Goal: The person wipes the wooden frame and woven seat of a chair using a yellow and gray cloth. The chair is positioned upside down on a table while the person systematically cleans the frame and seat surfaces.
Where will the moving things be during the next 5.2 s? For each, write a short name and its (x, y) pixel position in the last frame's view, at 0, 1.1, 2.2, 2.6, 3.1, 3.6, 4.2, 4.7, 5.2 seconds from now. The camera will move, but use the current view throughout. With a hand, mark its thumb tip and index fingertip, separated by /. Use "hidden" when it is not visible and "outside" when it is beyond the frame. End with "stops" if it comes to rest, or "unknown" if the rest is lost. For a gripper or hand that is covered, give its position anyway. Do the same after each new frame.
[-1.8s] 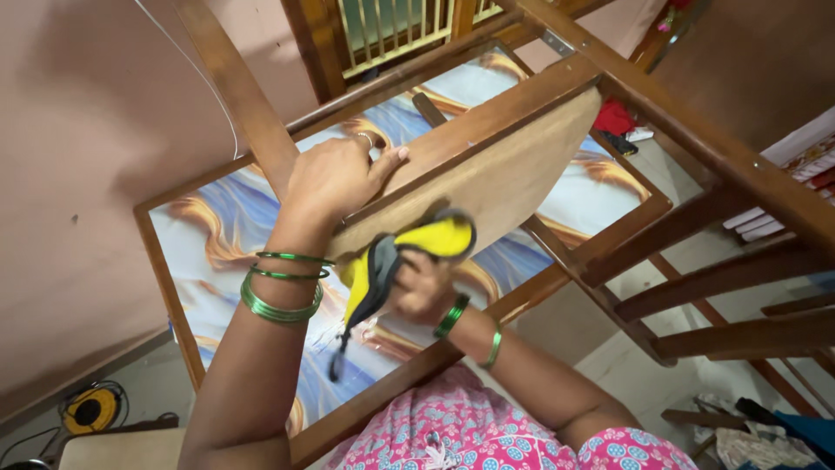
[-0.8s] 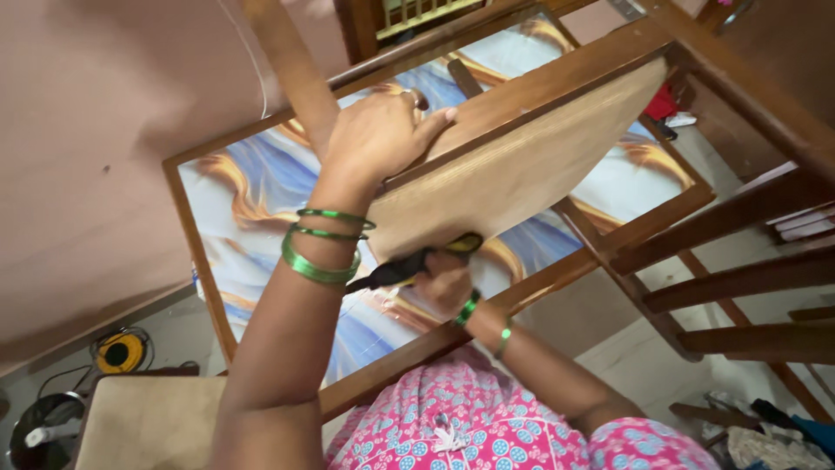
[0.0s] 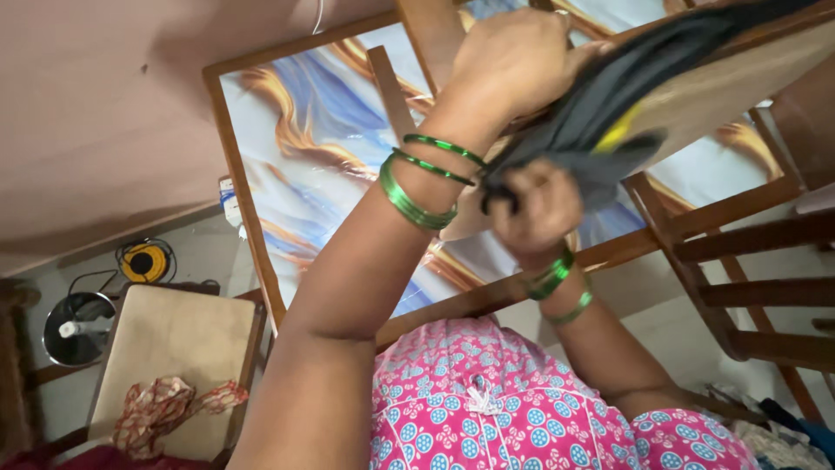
yellow and gray cloth: (603, 120) (590, 202) (634, 209) (662, 174) (822, 103) (646, 186) (739, 131) (596, 200) (638, 196)
left hand: (609, 44)/(554, 48) (644, 77)/(573, 70) (719, 124)/(708, 51) (737, 107)/(663, 65) (741, 108)/(666, 61) (733, 101)/(659, 64) (735, 106)/(655, 66) (731, 106)/(644, 70) (722, 111)/(626, 68)
right hand: (509, 186)/(514, 171) (542, 213)/(562, 202) (667, 201)/(660, 190) (622, 179)/(649, 169) (831, 97)/outside (660, 173)/(670, 172) (739, 127)/(754, 102) (583, 199)/(585, 198) (641, 201)/(648, 192)

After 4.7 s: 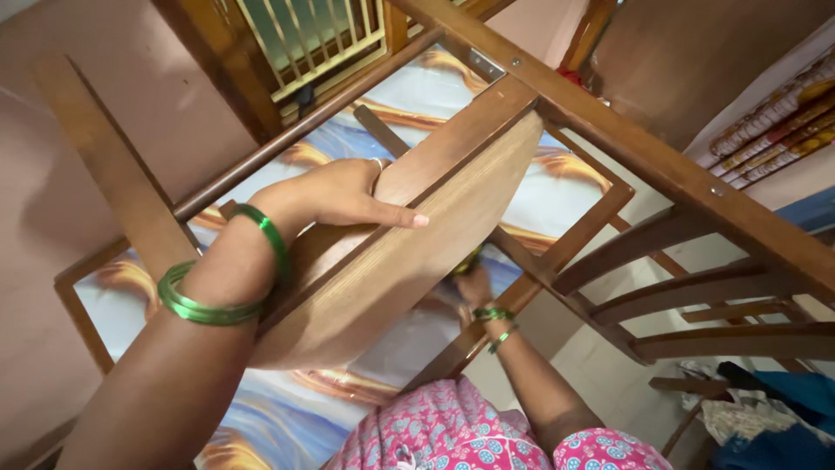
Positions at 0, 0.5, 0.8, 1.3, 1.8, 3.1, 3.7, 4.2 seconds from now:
yellow and gray cloth: (466, 264) (495, 249) (419, 316) (472, 244) (358, 348) (383, 263) (522, 149) (386, 265)
left hand: (415, 225)/(376, 198) (414, 228)/(367, 198) (408, 234)/(369, 192) (381, 188)/(363, 154) (383, 200)/(368, 162) (380, 193)/(371, 169) (383, 187)/(361, 179) (386, 185)/(367, 183)
right hand: (453, 268)/(457, 265) (498, 253)/(502, 242) (421, 321)/(422, 312) (458, 252)/(476, 221) (365, 349)/(355, 338) (387, 291)/(391, 255) (491, 182)/(503, 154) (382, 297)/(381, 287)

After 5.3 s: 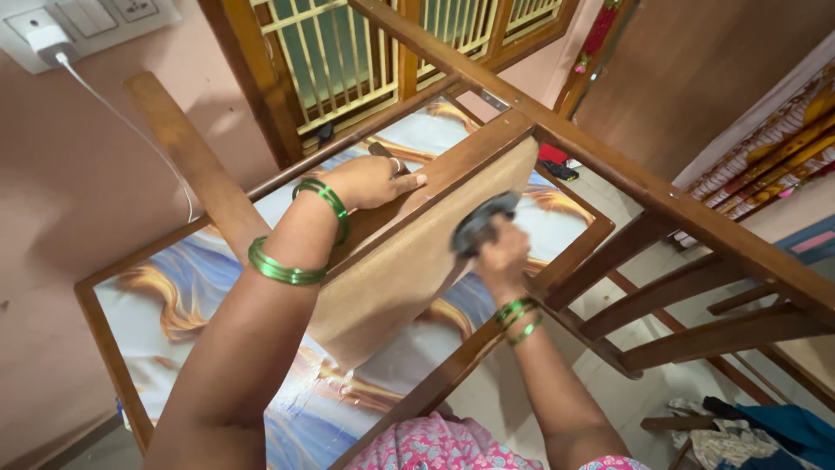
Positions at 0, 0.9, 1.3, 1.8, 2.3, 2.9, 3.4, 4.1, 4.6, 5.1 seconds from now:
yellow and gray cloth: (481, 223) (480, 231) (486, 235) (477, 228) (537, 165) (550, 173) (494, 258) (511, 230) (502, 238) (497, 258)
left hand: (422, 180)/(399, 184) (420, 180)/(400, 183) (423, 179)/(399, 182) (422, 177)/(395, 185) (423, 181)/(402, 183) (424, 173)/(381, 190) (419, 173)/(386, 182) (413, 178)/(391, 180) (402, 179)/(387, 179) (385, 190)/(366, 182)
right hand: (477, 250)/(481, 236) (472, 254)/(474, 230) (456, 265)/(472, 234) (478, 244)/(478, 223) (523, 196)/(544, 162) (539, 195)/(561, 171) (498, 258)/(508, 247) (503, 229)/(507, 214) (483, 240)/(505, 223) (493, 255)/(496, 247)

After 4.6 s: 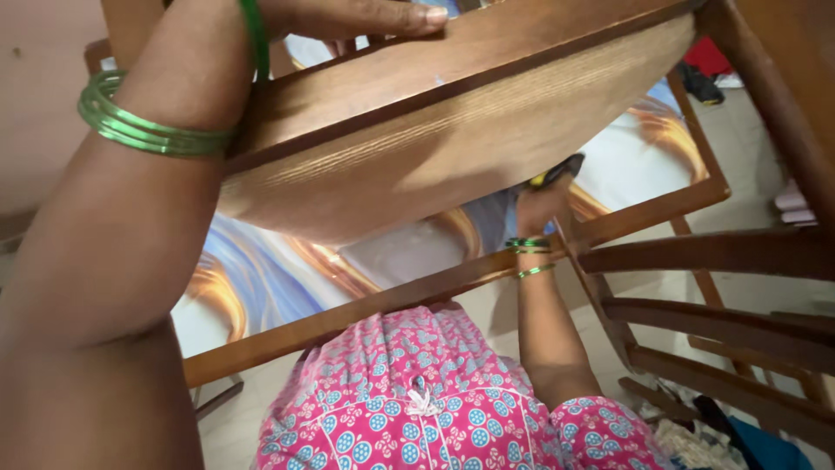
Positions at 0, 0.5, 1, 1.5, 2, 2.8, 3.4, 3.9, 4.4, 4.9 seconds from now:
yellow and gray cloth: (555, 175) (536, 196) (415, 244) (430, 234) (365, 254) (468, 214) (453, 234) (520, 175) (480, 222) (591, 161)
left hand: (412, 36)/(395, 29) (388, 51)/(370, 25) (300, 64)/(274, 51) (304, 67)/(268, 59) (295, 54)/(261, 51) (282, 53)/(264, 45) (298, 54)/(286, 54) (301, 61)/(253, 65) (298, 64)/(265, 60) (295, 61)/(269, 52)
right hand: (530, 170)/(568, 157) (534, 191)/(542, 182) (398, 248)/(402, 233) (441, 233)/(465, 212) (339, 264)/(348, 245) (473, 205)/(492, 193) (453, 228)/(466, 226) (494, 183)/(536, 166) (488, 222)/(508, 215) (573, 150)/(621, 131)

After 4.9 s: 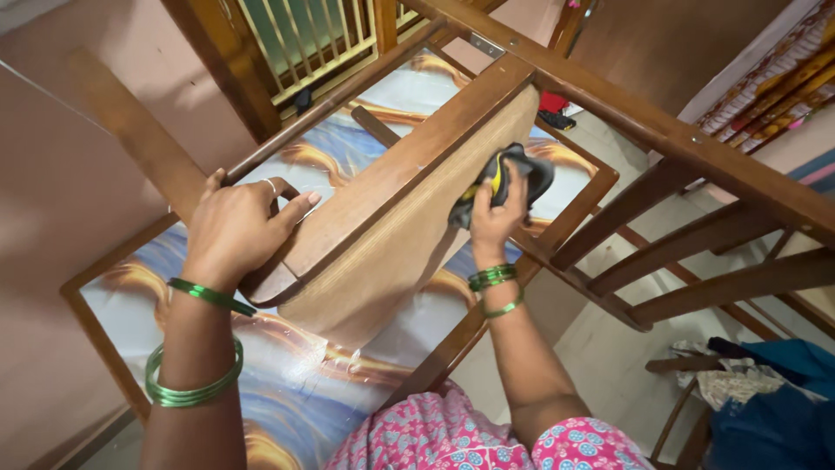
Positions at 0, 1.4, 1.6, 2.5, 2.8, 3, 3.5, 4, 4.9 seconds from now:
yellow and gray cloth: (502, 184) (499, 225) (527, 174) (514, 102) (292, 246) (320, 236) (379, 186) (414, 158) (755, 194)
left hand: (314, 198)/(290, 201) (310, 203)/(294, 205) (312, 202)/(294, 202) (271, 189)/(264, 182) (268, 186)/(260, 178) (267, 188)/(266, 183) (287, 195)/(287, 190) (293, 195)/(289, 191) (293, 202)/(276, 192)
right hand: (489, 183)/(509, 160) (498, 206)/(505, 201) (529, 162)/(538, 153) (499, 134)/(494, 100) (322, 315)/(289, 290) (331, 278)/(321, 248) (330, 249)/(366, 222) (403, 168)/(405, 156) (710, 215)/(748, 189)

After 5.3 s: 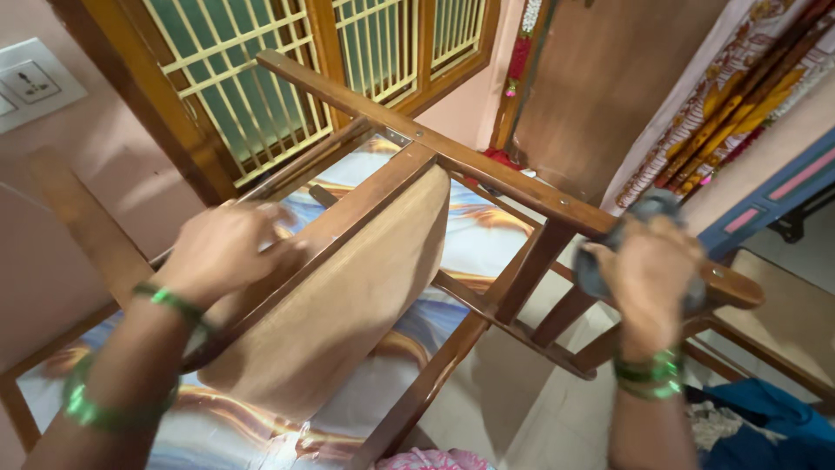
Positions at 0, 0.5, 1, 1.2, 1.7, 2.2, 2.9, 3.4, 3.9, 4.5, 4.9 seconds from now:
yellow and gray cloth: (635, 239) (480, 165) (584, 212) (666, 248) (625, 244) (487, 161) (620, 230) (568, 203) (690, 280) (568, 228) (570, 260)
left hand: (300, 248)/(286, 226) (332, 167)/(321, 161) (333, 187)/(335, 167) (330, 176)/(344, 177) (333, 183)/(333, 185) (331, 193)/(337, 191) (327, 189)/(337, 191) (330, 186)/(342, 187) (330, 181)/(345, 184) stops
right hand: (586, 252)/(627, 229) (443, 166)/(458, 141) (563, 224)/(584, 187) (633, 260)/(664, 221) (577, 245)/(611, 216) (453, 142)/(454, 138) (595, 253)/(611, 216) (542, 201)/(544, 176) (638, 278)/(691, 260) (526, 248)/(539, 231) (537, 245)/(592, 254)

